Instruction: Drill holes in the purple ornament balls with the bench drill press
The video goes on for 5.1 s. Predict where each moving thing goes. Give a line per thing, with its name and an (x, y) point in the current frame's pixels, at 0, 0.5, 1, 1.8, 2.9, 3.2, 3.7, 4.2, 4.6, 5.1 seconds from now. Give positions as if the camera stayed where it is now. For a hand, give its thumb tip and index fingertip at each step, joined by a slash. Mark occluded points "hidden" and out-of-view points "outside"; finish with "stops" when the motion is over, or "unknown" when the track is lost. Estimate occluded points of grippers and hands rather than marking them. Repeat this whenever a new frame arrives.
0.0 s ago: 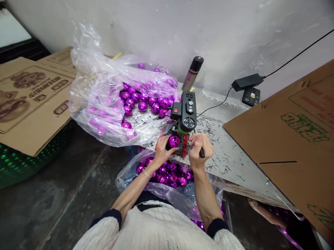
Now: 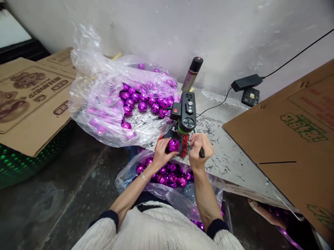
drill press lever with black grip: (201, 152) (195, 157) (194, 157) (198, 155) (187, 157) (200, 154) (196, 156) stops
purple ornament ball: (143, 106) (142, 107) (144, 106) (174, 139) (176, 139) (173, 142) hidden hidden hidden hidden
purple ornament ball: (155, 108) (155, 108) (155, 108) (155, 108) (155, 108) (155, 108) (155, 108) (153, 109) (148, 124) (163, 137)
left hand: (178, 155)/(172, 140) (147, 114)/(144, 111) (147, 107)/(143, 103) (178, 145)/(172, 134) (179, 145)/(174, 134) (177, 151)/(171, 137) (157, 120)/(156, 115) (155, 108)/(150, 107) (146, 124)/(147, 122) (163, 135)/(160, 130)
right hand: (196, 140)/(189, 148) (193, 144)/(186, 150) (192, 144)/(186, 150) (195, 141)/(188, 148) (188, 149)/(182, 150) (197, 140)/(189, 148) (194, 142)/(187, 150) stops

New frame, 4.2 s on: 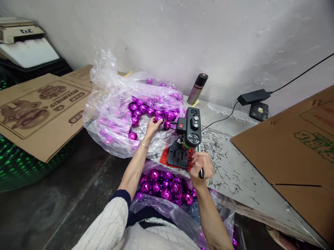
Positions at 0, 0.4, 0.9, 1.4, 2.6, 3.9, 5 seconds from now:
purple ornament ball: (159, 119) (154, 135) (168, 148) (177, 150) (180, 151) (181, 151) hidden
left hand: (161, 119)/(156, 117) (152, 135)/(153, 133) (168, 146)/(165, 141) (180, 155)/(176, 144) (183, 158)/(178, 145) (183, 157)/(179, 146) (166, 165)/(160, 167)
right hand: (200, 158)/(192, 165) (199, 158)/(192, 165) (199, 158)/(192, 164) (198, 159)/(191, 164) (198, 159)/(191, 164) (194, 164)/(188, 165) (199, 158)/(192, 164)

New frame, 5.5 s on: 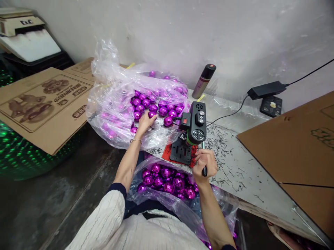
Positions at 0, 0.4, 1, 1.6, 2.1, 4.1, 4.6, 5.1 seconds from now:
purple ornament ball: (152, 115) (169, 144) (184, 148) (185, 148) (185, 147) hidden hidden hidden
purple ornament ball: hidden (142, 110) (142, 110) (142, 110) (142, 110) (142, 110) (137, 104) (143, 105)
left hand: (157, 117)/(152, 113) (169, 142)/(168, 139) (187, 153)/(182, 142) (187, 153)/(183, 142) (187, 153)/(183, 142) (169, 165)/(170, 165) (146, 108)/(138, 103) (147, 105)/(142, 99)

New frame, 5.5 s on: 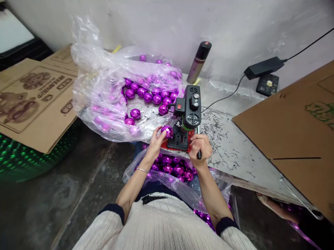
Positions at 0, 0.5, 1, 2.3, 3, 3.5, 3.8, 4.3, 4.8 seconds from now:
drill press lever with black grip: (199, 153) (207, 150) (206, 151) (198, 155) (207, 153) (203, 152) (202, 153) (202, 152) (207, 150)
purple ornament ball: (167, 132) (177, 132) (180, 134) (181, 133) (181, 134) hidden hidden hidden hidden
purple ornament ball: (135, 114) (135, 114) (135, 114) (135, 114) (135, 114) (135, 114) (135, 114) (140, 101) (172, 132)
left hand: (166, 130)/(163, 126) (179, 136)/(173, 128) (183, 141)/(178, 129) (183, 140)/(179, 129) (183, 141)/(178, 129) (176, 182)/(175, 163) (143, 122)/(142, 120) (149, 105)/(145, 99) (175, 135)/(168, 127)
right hand: (196, 141)/(190, 146) (203, 135)/(195, 142) (201, 137)/(195, 143) (195, 145)/(189, 147) (202, 137)/(194, 145) (201, 138)/(193, 146) (201, 138)/(193, 147) (200, 138)/(193, 146) (202, 134)/(196, 143)

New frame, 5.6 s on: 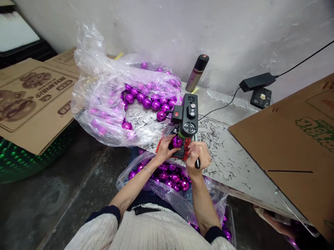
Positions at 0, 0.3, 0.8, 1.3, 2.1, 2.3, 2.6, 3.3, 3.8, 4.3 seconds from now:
drill press lever with black grip: (197, 162) (193, 164) (192, 164) (188, 164) (196, 162) (195, 163) (194, 162) (203, 158) (200, 161) (193, 164)
purple ornament ball: (161, 116) (161, 116) (161, 116) (161, 116) (161, 116) (161, 116) (154, 115) (173, 141) (177, 141) (177, 142)
left hand: (179, 148)/(176, 136) (179, 147)/(176, 135) (180, 148)/(176, 136) (180, 148)/(176, 135) (158, 125)/(156, 121) (163, 114)/(156, 114) (159, 112)/(158, 111) (176, 147)/(173, 137) (180, 147)/(176, 134) (179, 147)/(177, 136)
right hand: (194, 148)/(187, 153) (191, 152)/(184, 154) (191, 153)/(184, 155) (189, 154)/(183, 156) (195, 148)/(187, 155) (193, 148)/(186, 155) (193, 148)/(186, 155) (199, 143)/(191, 151) (197, 145)/(189, 152) (190, 152)/(184, 154)

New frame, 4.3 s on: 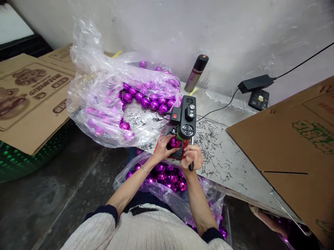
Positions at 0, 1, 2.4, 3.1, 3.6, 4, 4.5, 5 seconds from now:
drill press lever with black grip: (191, 165) (190, 165) (194, 165) (194, 164) (202, 161) (199, 163) (199, 163) (197, 164)
purple ornament ball: (125, 126) (125, 126) (125, 126) (131, 115) (161, 142) (172, 143) (174, 141) (175, 142)
left hand: (178, 148)/(175, 136) (178, 148)/(175, 136) (156, 157)/(160, 151) (137, 119)/(131, 109) (162, 142)/(161, 136) (175, 149)/(173, 137) (179, 146)/(176, 137) (179, 148)/(175, 136)
right hand: (189, 154)/(183, 156) (190, 155)/(183, 156) (194, 149)/(186, 156) (192, 150)/(185, 156) (198, 145)/(190, 152) (196, 146)/(189, 153) (196, 147)/(189, 154) (194, 148)/(187, 154)

